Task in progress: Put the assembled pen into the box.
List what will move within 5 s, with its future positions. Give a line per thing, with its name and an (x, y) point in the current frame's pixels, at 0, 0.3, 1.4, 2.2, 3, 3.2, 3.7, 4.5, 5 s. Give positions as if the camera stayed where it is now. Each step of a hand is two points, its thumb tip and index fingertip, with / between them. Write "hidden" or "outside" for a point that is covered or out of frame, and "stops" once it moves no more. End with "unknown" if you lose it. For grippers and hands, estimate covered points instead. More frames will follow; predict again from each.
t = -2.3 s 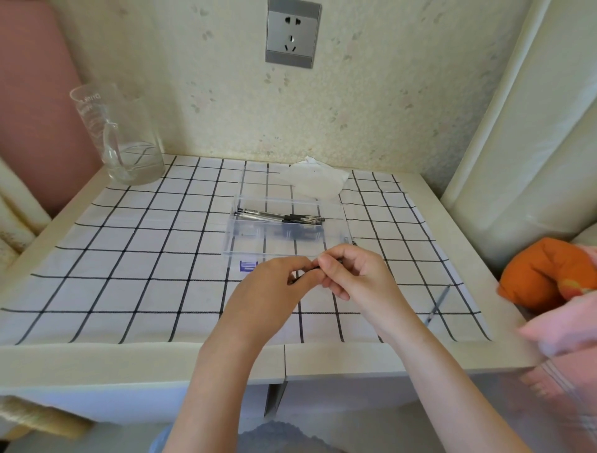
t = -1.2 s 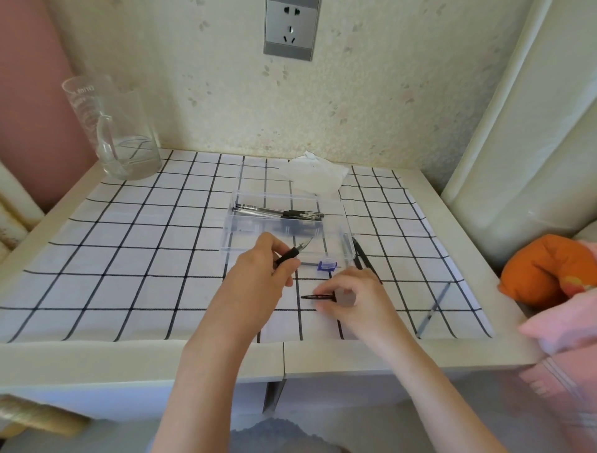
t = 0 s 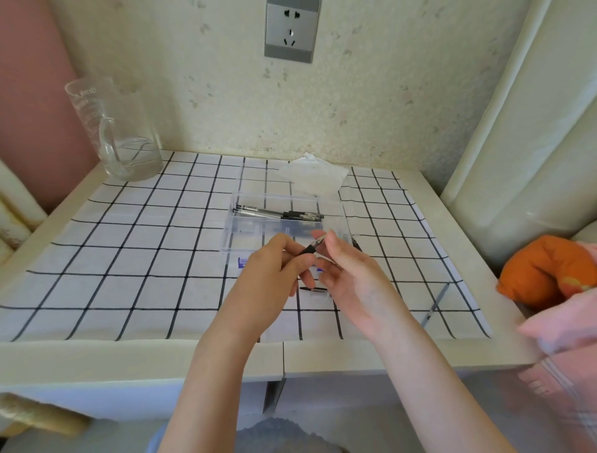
clear pen barrel with black grip: (304, 253) (304, 254) (308, 255) (308, 252) (306, 251) (307, 251) (305, 260) (285, 258) (283, 258)
small silver pen tip cone: (319, 241) (319, 242) (323, 248) (345, 235) (311, 305) stops
black ink refill: hidden hidden hidden (324, 241) (321, 241) (323, 241) (328, 246) (365, 261) hidden
left hand: (311, 251)/(309, 258) (310, 251)/(308, 259) (318, 251)/(315, 259) (314, 248)/(312, 257) (313, 248)/(310, 256) (315, 249)/(312, 256) (314, 259)/(310, 264) (295, 256)/(292, 259) (292, 256)/(290, 261)
right hand: (323, 237)/(307, 238) (324, 240)/(308, 241) (319, 244)/(310, 249) (346, 237)/(339, 236) (310, 307)/(311, 296) (328, 272)/(323, 268) (346, 234)/(339, 236) (363, 224)/(361, 233) (286, 240)/(313, 255)

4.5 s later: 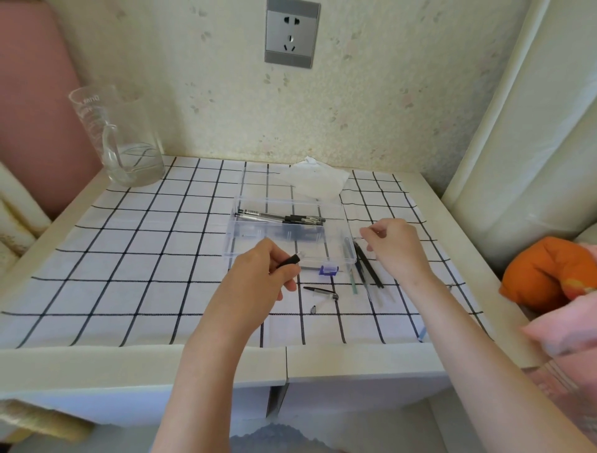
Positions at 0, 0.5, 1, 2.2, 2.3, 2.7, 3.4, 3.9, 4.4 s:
clear pen barrel with black grip: (287, 262) (285, 262) (286, 265) (287, 256) (288, 257) (288, 258) (292, 258) (288, 250) (289, 251)
small silver pen tip cone: (313, 309) (313, 309) (313, 309) (313, 309) (313, 309) (313, 309) (313, 309) (313, 309) (312, 288)
black ink refill with clear end: hidden hidden hidden (354, 229) (359, 225) (344, 230) (343, 228) (302, 236) (304, 237)
left hand: (297, 260)/(295, 264) (294, 260)/(292, 265) (294, 261)/(292, 265) (297, 255)/(299, 255) (299, 255)/(300, 256) (299, 257)/(301, 256) (303, 256)/(305, 255) (299, 245)/(301, 247) (300, 248)/(301, 250)
right hand: (364, 228)/(363, 237) (288, 244)/(315, 259) (286, 248)/(310, 260) (357, 214)/(337, 230) (361, 211)/(340, 226) (346, 215)/(326, 229) (340, 215)/(321, 230) (318, 268)/(308, 265) (309, 295)/(304, 295)

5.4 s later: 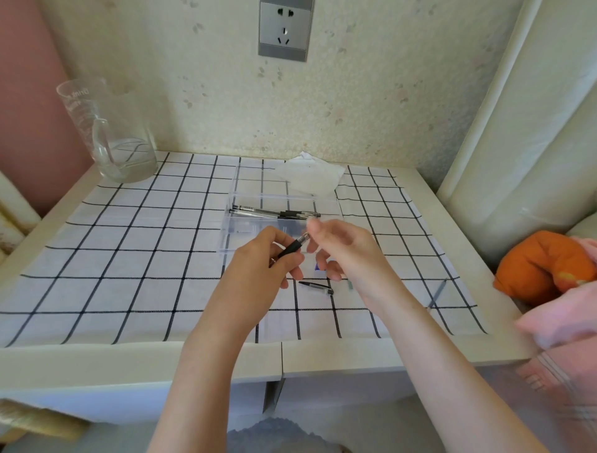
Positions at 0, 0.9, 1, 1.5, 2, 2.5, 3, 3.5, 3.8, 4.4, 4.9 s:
clear pen cap with black clip: (316, 287) (316, 287) (316, 287) (316, 287) (316, 287) (316, 287) (316, 287) (316, 287) (314, 286) (325, 233) (333, 227)
right hand: (305, 221)/(302, 238) (303, 235)/(302, 241) (307, 233)/(299, 234) (302, 243)/(296, 237) (310, 237)/(299, 231) (314, 240)/(310, 238) (318, 258)/(314, 255) (313, 234)/(302, 245) (315, 291)/(313, 283) (342, 229)/(327, 222) (349, 225)/(335, 215)

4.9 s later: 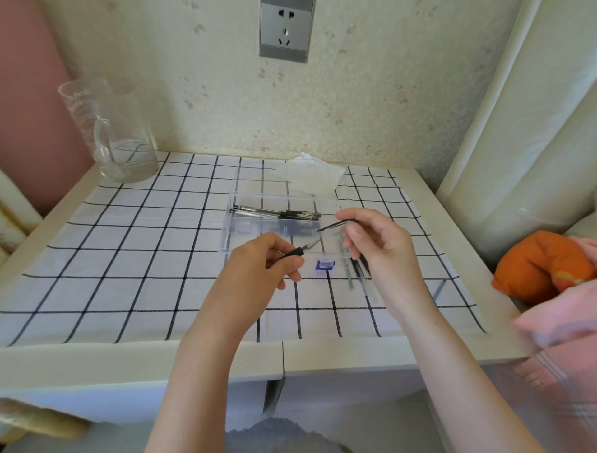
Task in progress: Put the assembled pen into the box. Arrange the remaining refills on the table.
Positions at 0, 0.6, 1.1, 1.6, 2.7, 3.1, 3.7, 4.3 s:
clear pen barrel with black grip: (293, 253) (295, 257) (302, 258) (302, 227) (278, 215) stops
clear pen cap with black clip: (334, 227) (311, 248) (312, 254) (324, 218) (311, 216) stops
blue pen refill: (437, 291) (437, 291) (437, 291) (437, 291) (437, 291) (423, 279) hidden hidden
left hand: (300, 253)/(301, 254) (302, 258)/(307, 253) (307, 259)/(315, 251) (292, 237)/(290, 209) (325, 266)/(334, 260) (341, 282)/(344, 267) (360, 284)/(367, 276) (343, 332)/(355, 298)
right hand: (350, 225)/(336, 215) (320, 245)/(306, 239) (321, 249)/(307, 246) (343, 217)/(329, 206) (408, 276)/(406, 274) (422, 281)/(416, 279) (374, 262)/(363, 253) (375, 268)/(356, 259)

